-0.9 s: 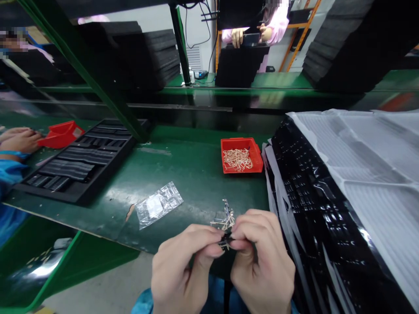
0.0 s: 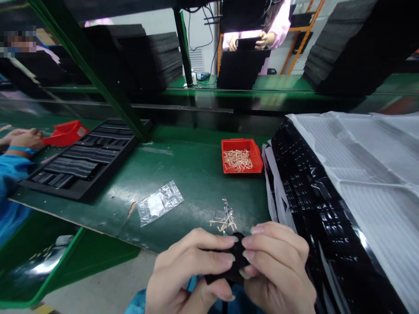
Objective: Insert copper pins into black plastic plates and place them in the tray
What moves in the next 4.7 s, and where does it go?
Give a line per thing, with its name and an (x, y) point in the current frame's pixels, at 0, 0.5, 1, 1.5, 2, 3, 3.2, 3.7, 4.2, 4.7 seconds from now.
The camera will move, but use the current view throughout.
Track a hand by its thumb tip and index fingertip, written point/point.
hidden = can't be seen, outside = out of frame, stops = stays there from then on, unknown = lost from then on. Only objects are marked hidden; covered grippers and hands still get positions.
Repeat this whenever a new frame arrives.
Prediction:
black plastic plate: (230, 261) (235, 262) (232, 266) (242, 277) (244, 277) (251, 279) (247, 275) (247, 267) (244, 270) (216, 285)
left hand: (235, 290)/(231, 265) (236, 285)/(237, 268) (241, 295)/(235, 276) (250, 307)/(247, 284) outside/(238, 293) (241, 311)/(238, 312) (247, 309)/(240, 305) (243, 303)/(239, 297) unknown
right hand: (255, 253)/(244, 259) (259, 262)/(248, 263) (258, 258)/(243, 271) (281, 277)/(258, 294) (291, 286)/(266, 267) (272, 301)/(253, 267) (266, 304)/(247, 268) (269, 271)/(250, 261) (265, 301)/(253, 266) (235, 286)/(236, 299)

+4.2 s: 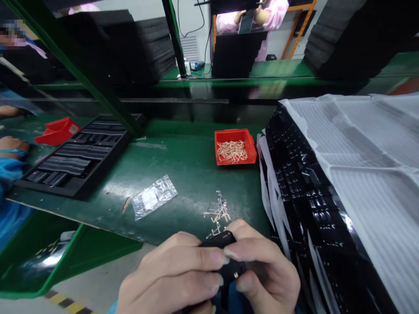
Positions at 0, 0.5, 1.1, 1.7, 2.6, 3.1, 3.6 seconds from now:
black plastic plate: (223, 260) (197, 275) (191, 278) (204, 268) (215, 282) (212, 278) (214, 251)
right hand: (242, 290)/(231, 256) (219, 275)/(220, 287) (208, 285)/(209, 267) (225, 259)/(222, 246) (238, 302)/(242, 292) (242, 265)/(227, 285) (232, 245)/(227, 259)

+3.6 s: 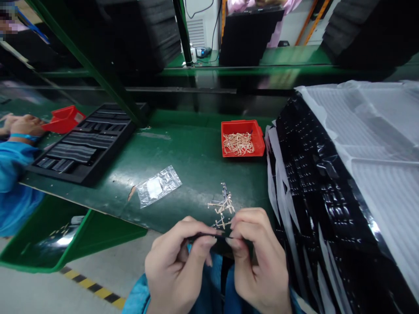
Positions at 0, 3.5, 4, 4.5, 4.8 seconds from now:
black plastic plate: hidden outside outside (346, 157) (217, 162)

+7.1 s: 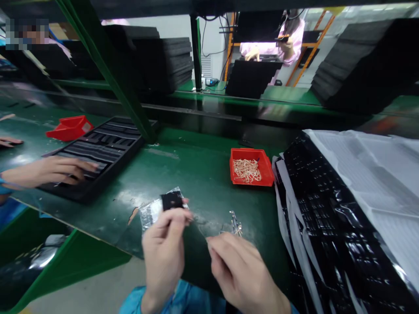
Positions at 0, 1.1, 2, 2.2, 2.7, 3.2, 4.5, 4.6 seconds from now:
black plastic plate: (173, 204) (186, 203) (208, 235) (208, 236) (209, 239) (210, 238) (218, 244) (215, 242)
thin copper pin: (201, 234) hidden (213, 234) (213, 231) (216, 231) (216, 231) hidden hidden
left hand: (182, 212)/(188, 218) (215, 234)/(202, 203) (217, 234)/(218, 227) (218, 233)/(222, 231) (218, 236)/(227, 227) (217, 236)/(227, 227) (209, 224)/(220, 243) (211, 225)/(217, 245)
right hand: (220, 241)/(210, 249) (224, 224)/(210, 230) (222, 232)/(221, 222) (220, 229)/(220, 222) (222, 231)/(221, 227) (223, 231)/(221, 228) (234, 243)/(234, 251) (234, 246)/(235, 255)

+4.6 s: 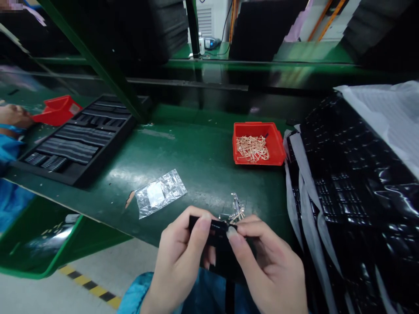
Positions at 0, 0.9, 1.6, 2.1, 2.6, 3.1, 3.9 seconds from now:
black plastic plate: (212, 229) (222, 246) (239, 268) outside outside outside outside
left hand: (205, 213)/(214, 233) (212, 217)/(214, 249) (228, 269)/(243, 272) outside outside outside unknown
right hand: (232, 234)/(234, 245) (246, 241)/(241, 232) (263, 256)/(255, 276) outside outside outside unknown

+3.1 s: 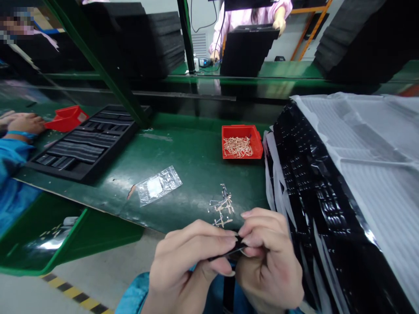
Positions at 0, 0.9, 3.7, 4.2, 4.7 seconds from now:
black plastic plate: (229, 250) (240, 266) hidden hidden hidden
black plastic plate: hidden hidden hidden (177, 186) (199, 197)
left hand: (236, 267)/(246, 256) (251, 308)/(252, 274) unknown
right hand: (253, 233)/(243, 249) (277, 266)/(257, 271) unknown

